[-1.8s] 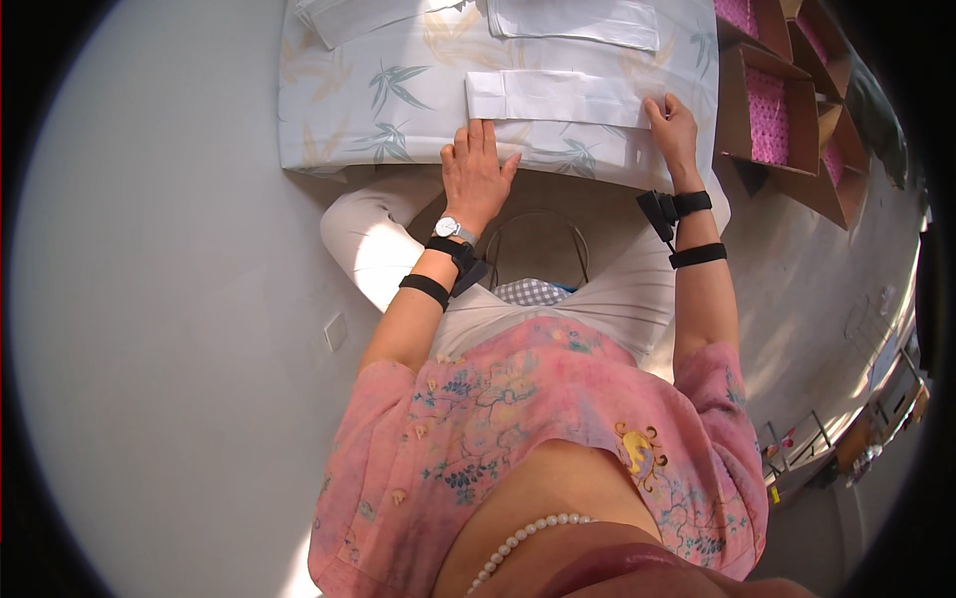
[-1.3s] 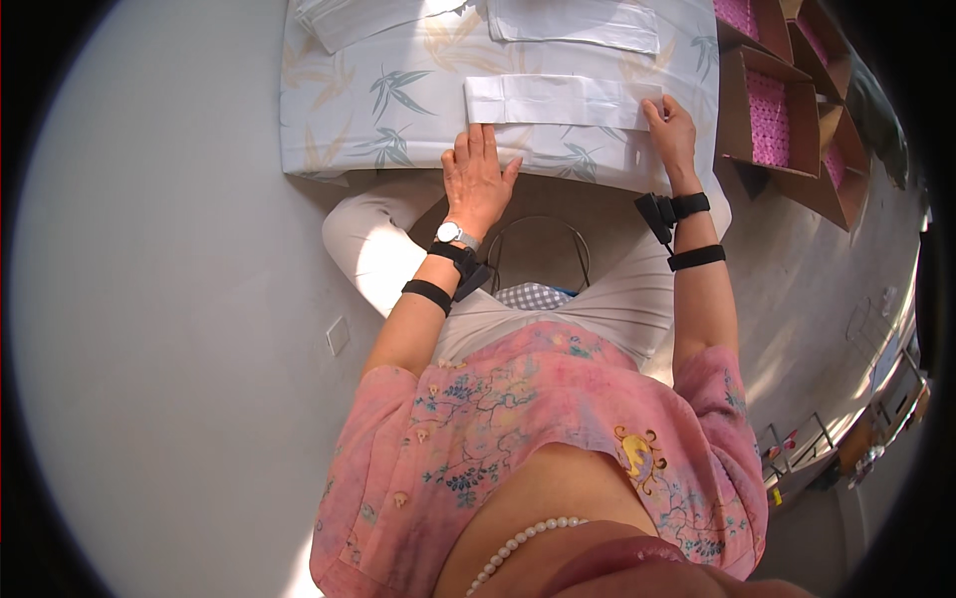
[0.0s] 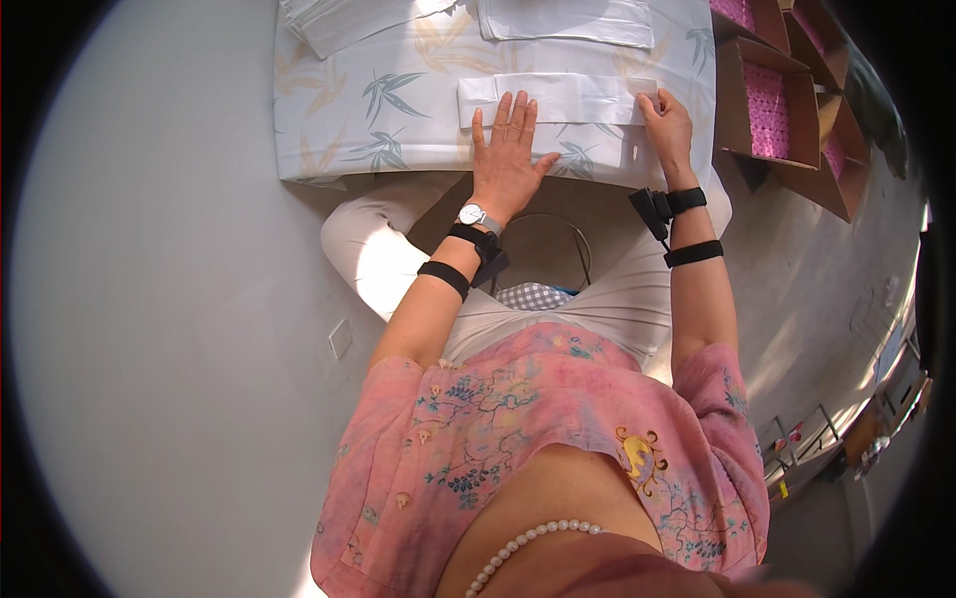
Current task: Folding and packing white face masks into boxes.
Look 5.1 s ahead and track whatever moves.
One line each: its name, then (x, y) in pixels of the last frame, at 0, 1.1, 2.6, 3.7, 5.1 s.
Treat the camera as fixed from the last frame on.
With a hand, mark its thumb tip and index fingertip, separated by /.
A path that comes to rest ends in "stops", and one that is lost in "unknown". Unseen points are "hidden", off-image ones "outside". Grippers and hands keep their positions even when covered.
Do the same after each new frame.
white folded face mask: (556, 99) (555, 97) (558, 97) (557, 98) (589, 97)
right hand: (638, 96)/(650, 93) (639, 94)/(651, 92) (523, 145)/(524, 101) unknown

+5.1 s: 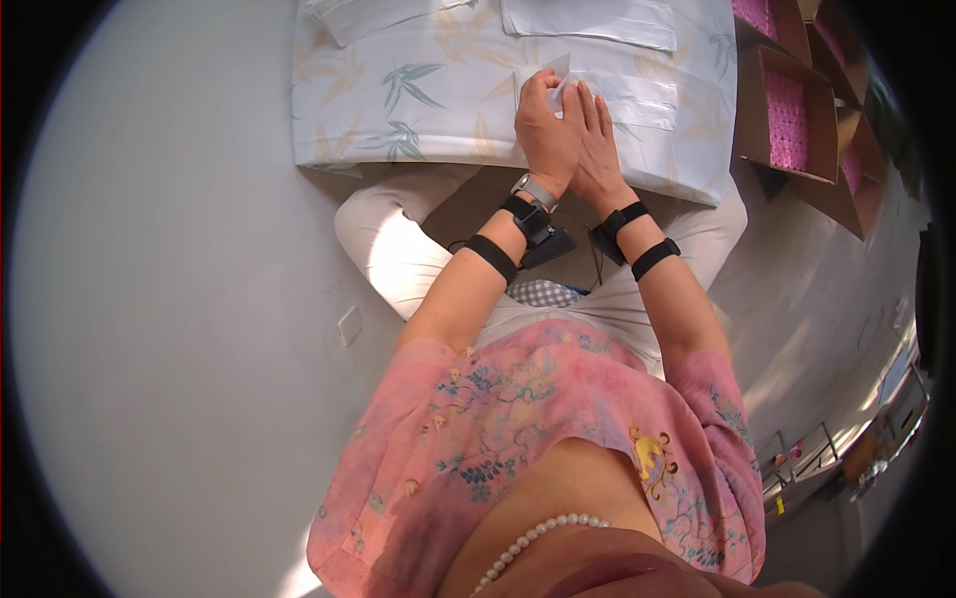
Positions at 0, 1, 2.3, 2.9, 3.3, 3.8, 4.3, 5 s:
left hand: (569, 89)/(557, 84) (525, 114)/(501, 98) (522, 121)/(519, 109) stops
right hand: (545, 139)/(548, 98) (536, 149)/(536, 112) (535, 150)/(542, 114) (562, 148)/(569, 117) (585, 114)/(600, 95) (595, 107)/(608, 92) (597, 107)/(604, 92) (541, 111)/(519, 96)

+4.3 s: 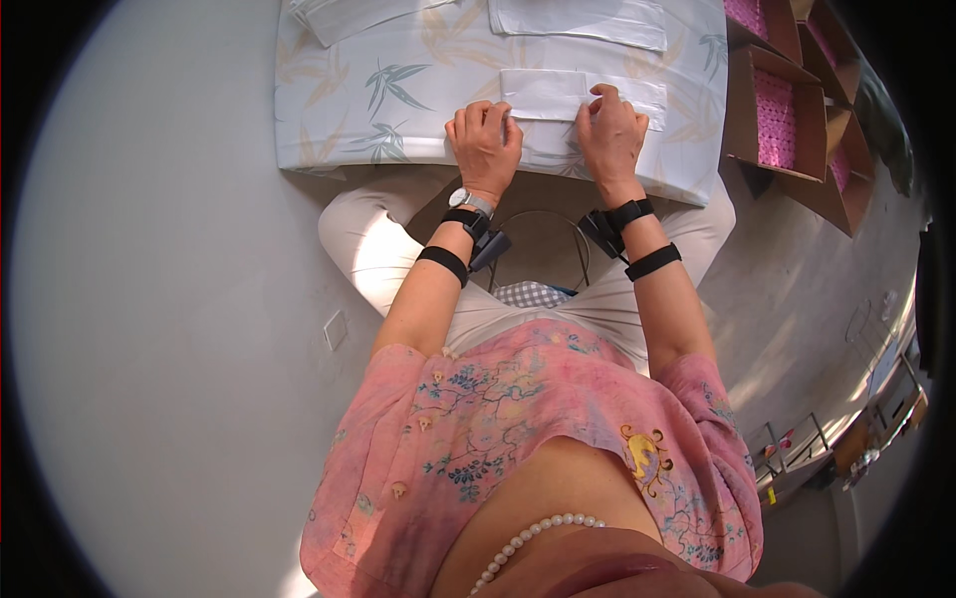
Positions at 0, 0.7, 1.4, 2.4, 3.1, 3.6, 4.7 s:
left hand: (510, 122)/(507, 109) (509, 125)/(508, 109) (501, 148)/(509, 124) (508, 128)/(497, 111) (508, 125)/(498, 110) (508, 126)/(499, 106) (529, 129)/(516, 84)
right hand: (584, 107)/(592, 92) (528, 112)/(505, 96) (527, 93)/(507, 73) (514, 70)/(512, 62) (514, 71)/(512, 62) (514, 71)/(510, 58) (577, 90)/(589, 81)

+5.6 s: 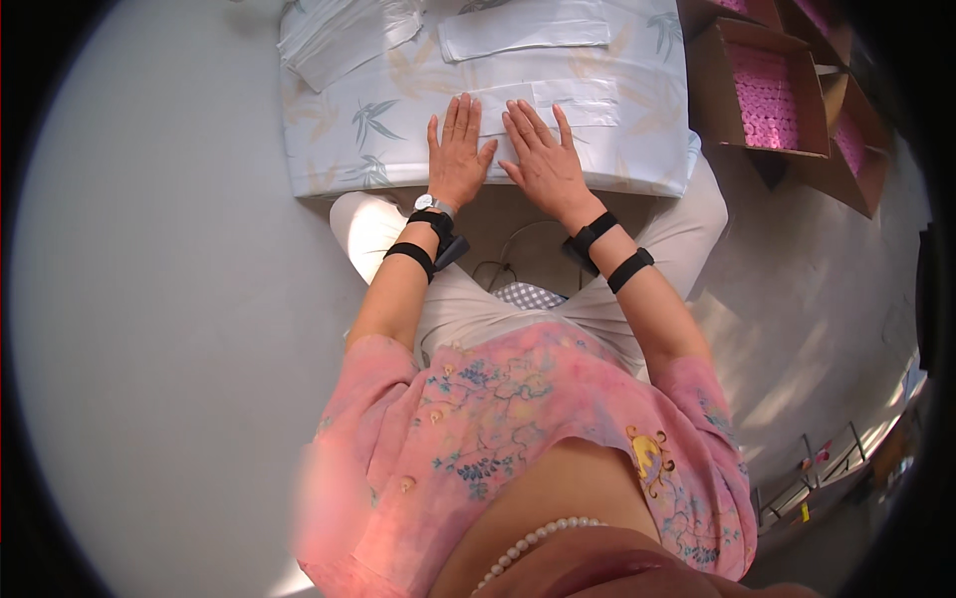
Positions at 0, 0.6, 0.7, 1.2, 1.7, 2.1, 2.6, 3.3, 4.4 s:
white folded face mask: (524, 30) (524, 30) (524, 30) (526, 28) (521, 28) (532, 21) (514, 33) (482, 73) (459, 132)
left hand: (495, 142)/(477, 102) (506, 139)/(486, 99) (508, 139)/(489, 98) (500, 144)/(470, 100) (439, 201)/(398, 165) (467, 201)/(439, 161) (526, 88)/(529, 84) (436, 73)/(438, 63) (392, 143)/(391, 141)
right hand: (509, 151)/(512, 108) (589, 68)/(606, 54) (612, 46)/(632, 42) (620, 46)/(631, 51) (604, 37)/(617, 37) (604, 35)/(607, 29) (575, 36)/(577, 37) (544, 101)/(546, 97) (524, 132)/(527, 134)

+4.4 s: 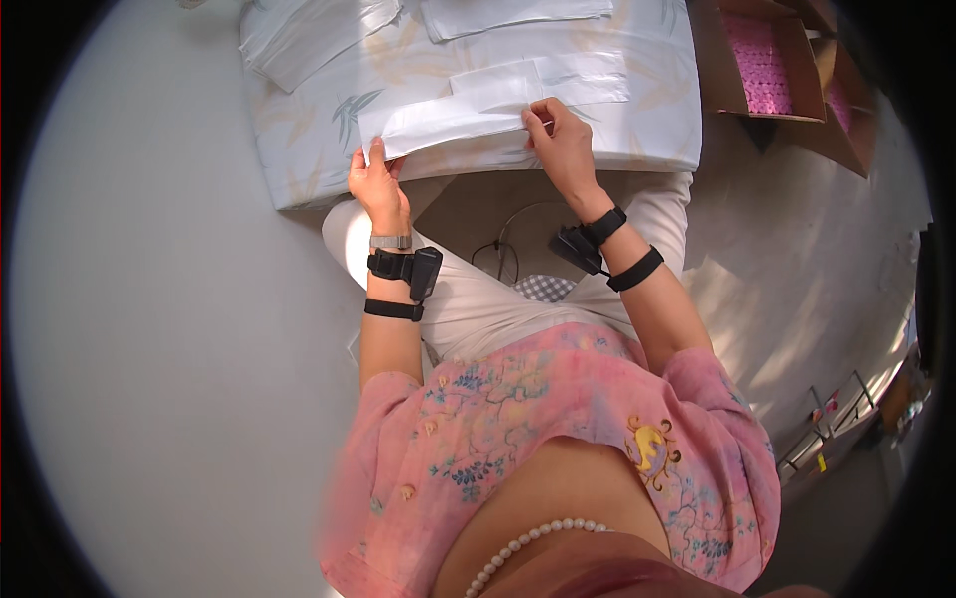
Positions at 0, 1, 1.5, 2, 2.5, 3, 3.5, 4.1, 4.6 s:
white folded face mask: (451, 120) (463, 110) (463, 109) (461, 107) (465, 106) (466, 106) (466, 110) (463, 108) (458, 103)
left hand: (376, 139)/(374, 137) (388, 130)/(386, 134) (387, 127)/(382, 133) (386, 124)/(380, 130) (430, 128)/(405, 104) (467, 132)/(438, 97) (390, 122)/(371, 120) (391, 118)/(379, 117) (390, 115)/(372, 108)
right hand: (526, 113)/(528, 116) (536, 100)/(545, 98) stops

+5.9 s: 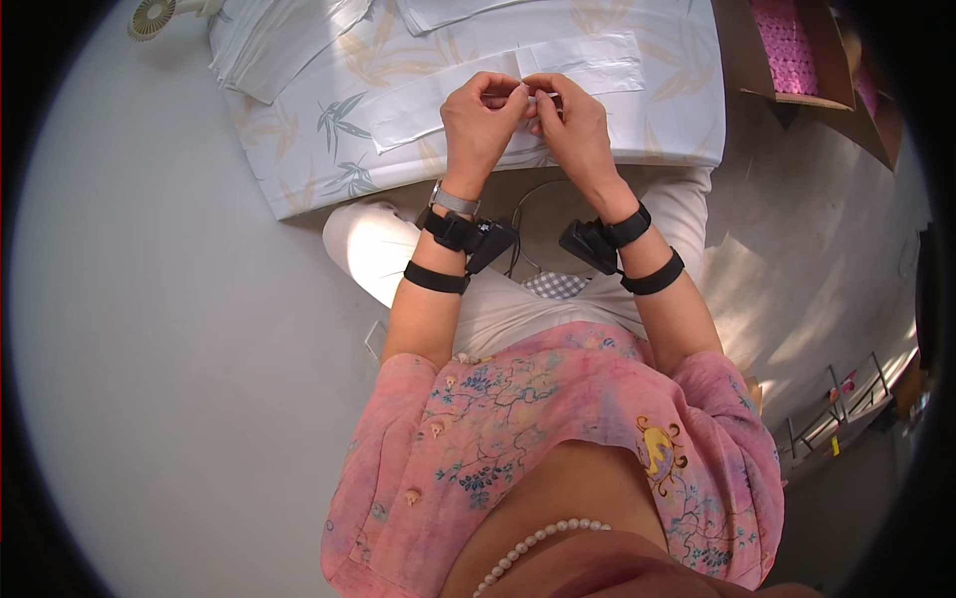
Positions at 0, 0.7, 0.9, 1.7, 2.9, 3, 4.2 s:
left hand: (521, 88)/(517, 84) (514, 83)/(514, 84) (514, 81)/(513, 84) (521, 108)/(512, 76) (534, 105)/(521, 80) (535, 105)/(521, 80) (527, 100)/(515, 78)
right hand: (540, 95)/(527, 86) (527, 102)/(532, 90) (524, 112)/(530, 96) (533, 103)/(536, 98) stops

